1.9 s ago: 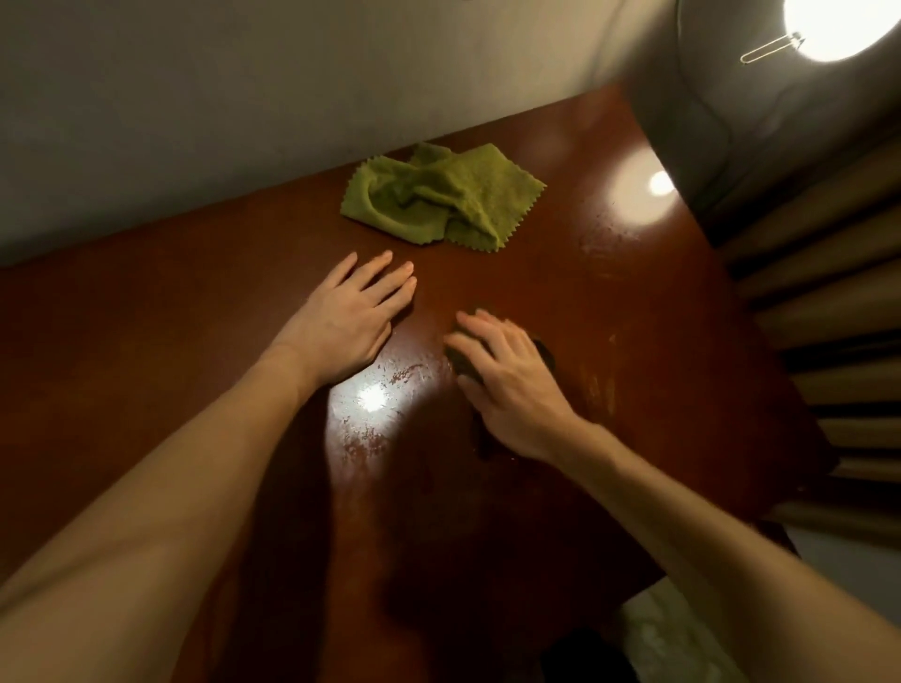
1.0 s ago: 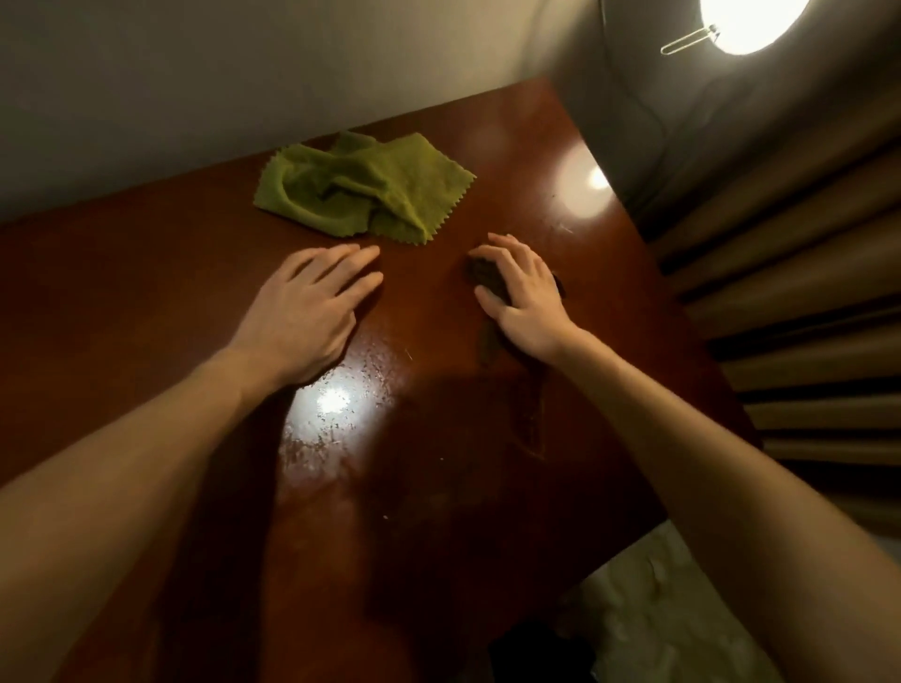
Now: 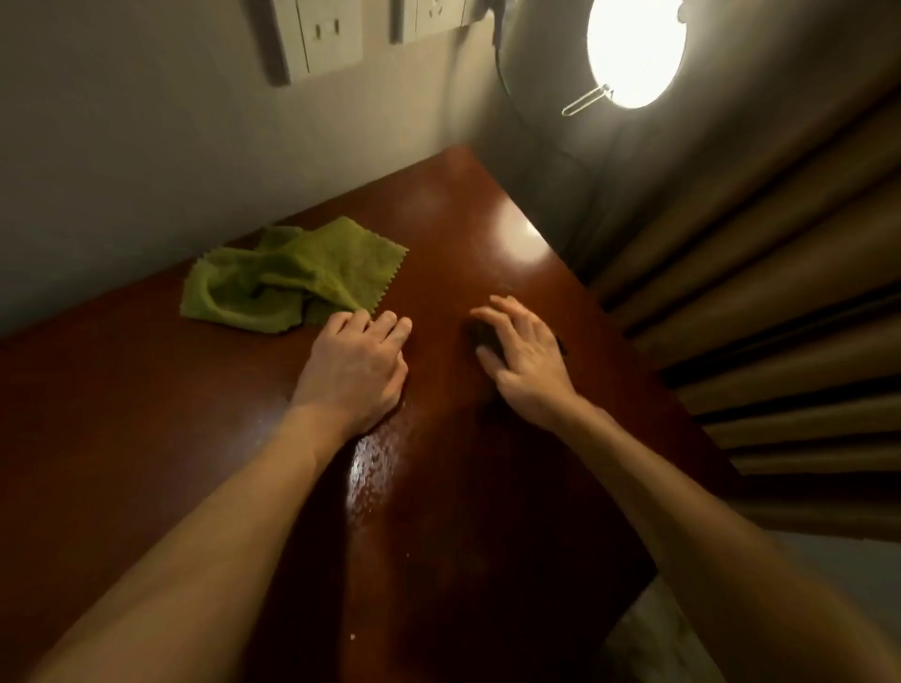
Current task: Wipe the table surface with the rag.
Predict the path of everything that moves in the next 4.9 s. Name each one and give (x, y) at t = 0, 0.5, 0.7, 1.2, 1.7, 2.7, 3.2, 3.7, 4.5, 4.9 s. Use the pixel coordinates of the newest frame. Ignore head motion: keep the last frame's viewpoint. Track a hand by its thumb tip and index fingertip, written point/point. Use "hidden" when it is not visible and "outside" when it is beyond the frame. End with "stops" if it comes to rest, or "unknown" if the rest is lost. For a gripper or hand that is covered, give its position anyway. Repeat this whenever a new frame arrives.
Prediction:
dark olive rag: (512, 342) (507, 301) (533, 277) (595, 422) (671, 498) (586, 570) (544, 562) (473, 543) (465, 451) (411, 574)
left hand: (397, 355)/(395, 322) (404, 358)/(408, 316) (404, 358)/(405, 316) (417, 357)/(408, 317) (583, 429)/(584, 365) (573, 424)/(577, 366) (377, 387)/(361, 313) (346, 404)/(325, 332) (344, 404)/(325, 334) (221, 520)/(217, 458)
right hand: (477, 345)/(473, 309) (474, 305)/(470, 271) (510, 282)/(513, 254) (564, 413)/(569, 377) (638, 477)/(646, 444) (548, 579)/(549, 528) (507, 577)/(504, 521) (434, 563)/(420, 506) (427, 449)/(429, 407) (367, 588)/(367, 528)

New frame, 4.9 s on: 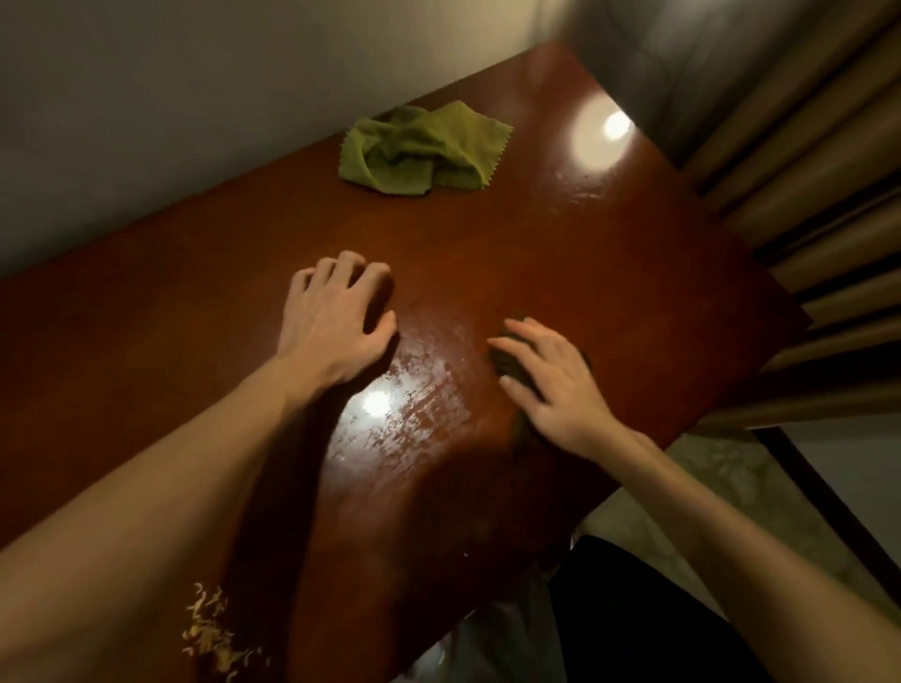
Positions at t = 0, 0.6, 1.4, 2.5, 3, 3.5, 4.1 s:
dark olive rag: (535, 366) (490, 386) (410, 371) (347, 507) (553, 399) (382, 518) (254, 545)
left hand: (395, 311)/(384, 272) (318, 345)/(300, 296) (320, 345)/(302, 302) (322, 348)/(306, 299) (323, 348)/(305, 299) (318, 351)/(302, 298) (208, 419)/(217, 380)
right hand: (502, 373)/(495, 337) (457, 394)/(450, 353) (390, 387)/(376, 356) (320, 526)/(331, 475) (534, 387)/(533, 352) (365, 543)/(351, 494) (231, 575)/(224, 511)

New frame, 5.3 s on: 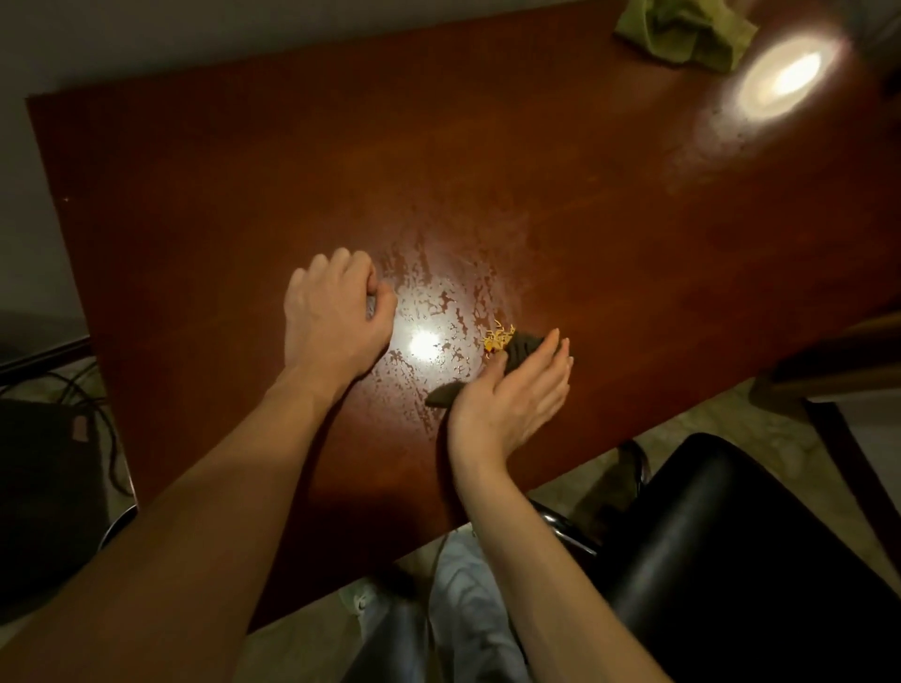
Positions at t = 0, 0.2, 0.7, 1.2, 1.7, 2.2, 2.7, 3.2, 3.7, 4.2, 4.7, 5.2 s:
dark olive rag: (510, 366) (519, 353) (523, 312) (512, 229) (535, 220) (548, 228) (556, 216) (574, 180) (553, 157) (493, 295) (489, 330) (491, 346)
left hand: (379, 278)/(364, 293) (380, 279)/(365, 293) (392, 273)/(378, 288) (514, 224)/(499, 217) (509, 180)/(490, 193) (528, 195)/(538, 159) (536, 205)/(524, 199) (538, 115)/(544, 117) (516, 71)/(493, 80) (462, 317)/(448, 327) (454, 329)/(457, 373) (481, 388)/(485, 337)
right hand: (504, 358)/(559, 335) (517, 343)/(562, 328) (560, 289)/(565, 273) (533, 190)/(552, 175) (629, 163)/(634, 170) (587, 249)/(575, 219) (617, 210)/(637, 202) (595, 203)/(646, 171) (608, 177)/(651, 157) (532, 327)/(498, 292) (528, 370)/(493, 342) (531, 397)/(512, 327)

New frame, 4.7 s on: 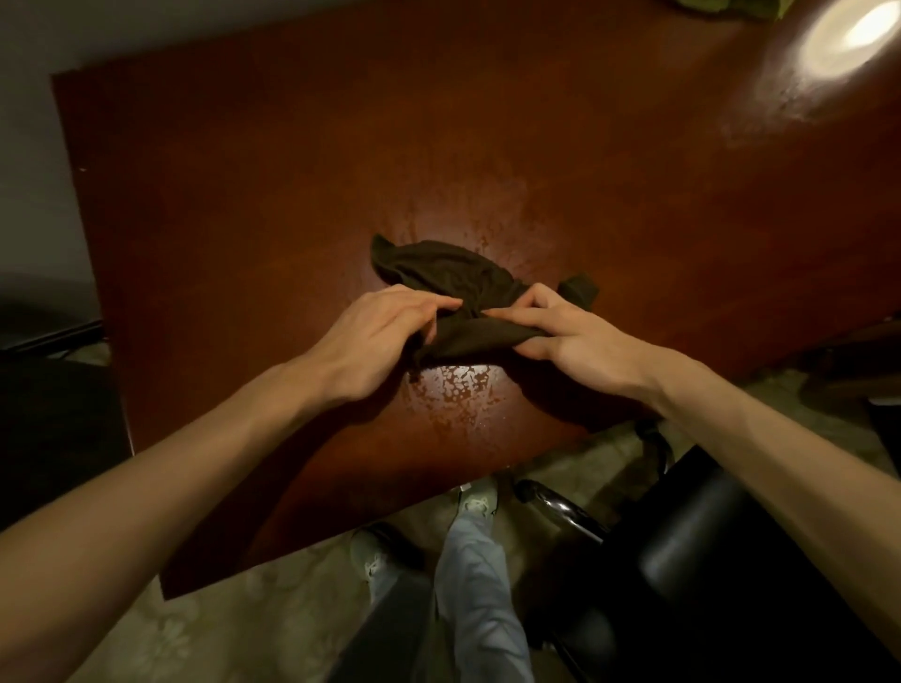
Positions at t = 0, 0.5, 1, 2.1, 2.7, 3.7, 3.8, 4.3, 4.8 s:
dark olive rag: (470, 301) (474, 318) (467, 308) (497, 185) (489, 281) (486, 308) (484, 311) (458, 282) (539, 199)
left hand: (429, 298)/(435, 343) (462, 360)/(470, 309) (471, 336)/(475, 312) (505, 248)/(485, 182) (439, 295)/(469, 274) (453, 314)/(468, 303) (447, 314)/(459, 297) (399, 257)/(408, 234) (397, 237)/(408, 234)
right hand: (513, 345)/(478, 314) (512, 372)/(499, 300) (488, 356)/(484, 299) (510, 161)/(502, 159) (532, 315)/(519, 276) (497, 362)/(473, 286) (486, 359)/(468, 289) (453, 299)/(459, 268) (521, 193)/(545, 185)

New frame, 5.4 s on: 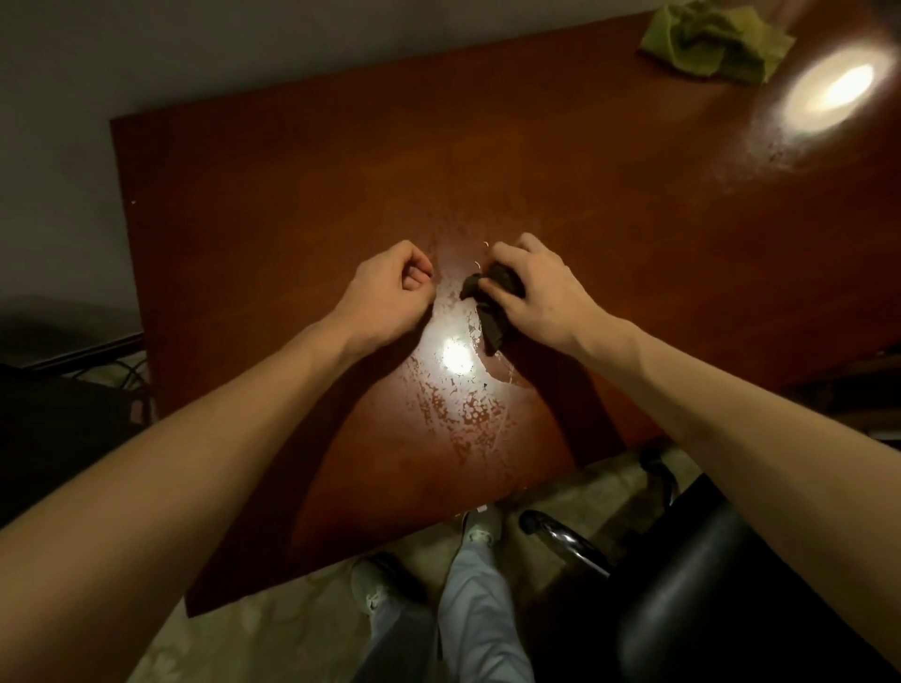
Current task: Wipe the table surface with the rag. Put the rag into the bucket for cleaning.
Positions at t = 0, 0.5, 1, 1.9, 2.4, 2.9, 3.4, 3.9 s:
dark olive rag: (496, 299) (475, 298) (512, 237) (464, 280) (494, 255) (498, 291) (262, 362) outside
left hand: (426, 282)/(431, 274) (423, 283)/(433, 277) (419, 265)/(430, 269) (416, 263)/(430, 270) (382, 249)/(397, 262) (330, 285)/(338, 296) (282, 261)/(298, 287) outside
right hand: (482, 283)/(491, 277) (485, 331)/(461, 304) (510, 230)/(513, 223) (474, 301)/(445, 271) (480, 246)/(481, 239) (494, 297)/(495, 282) (241, 364)/(237, 342) outside

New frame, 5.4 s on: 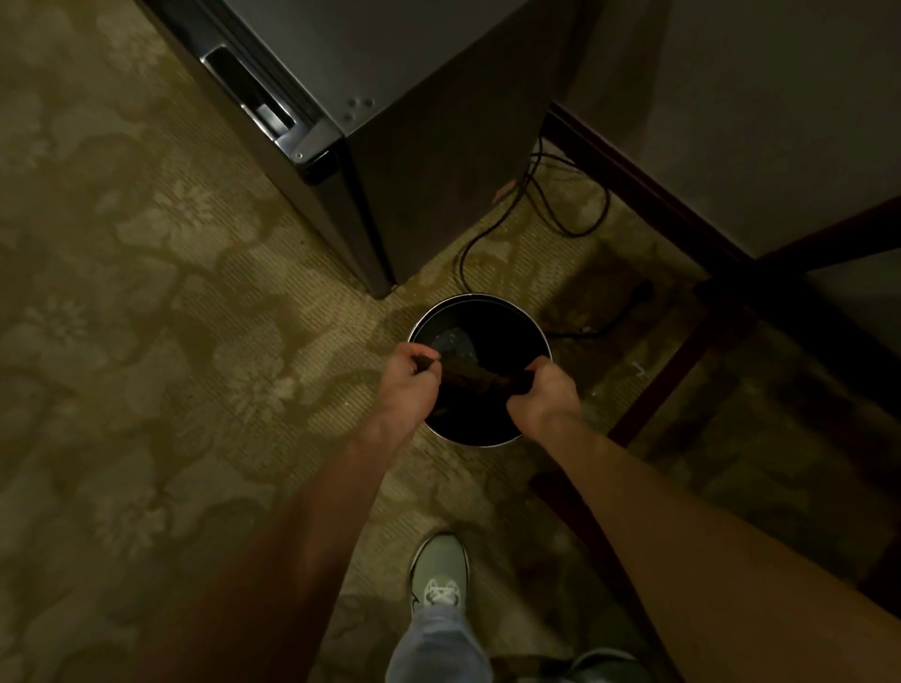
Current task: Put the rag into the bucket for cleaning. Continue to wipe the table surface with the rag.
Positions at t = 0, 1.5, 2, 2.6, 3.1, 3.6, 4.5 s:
dark olive rag: (473, 383) (479, 362) (497, 351) hidden hidden hidden hidden
left hand: (431, 369)/(434, 357) (440, 363)/(441, 346) (454, 332)/(455, 344) unknown
right hand: (514, 400)/(520, 378) (524, 368)/(531, 356) (541, 330)/(560, 327) unknown

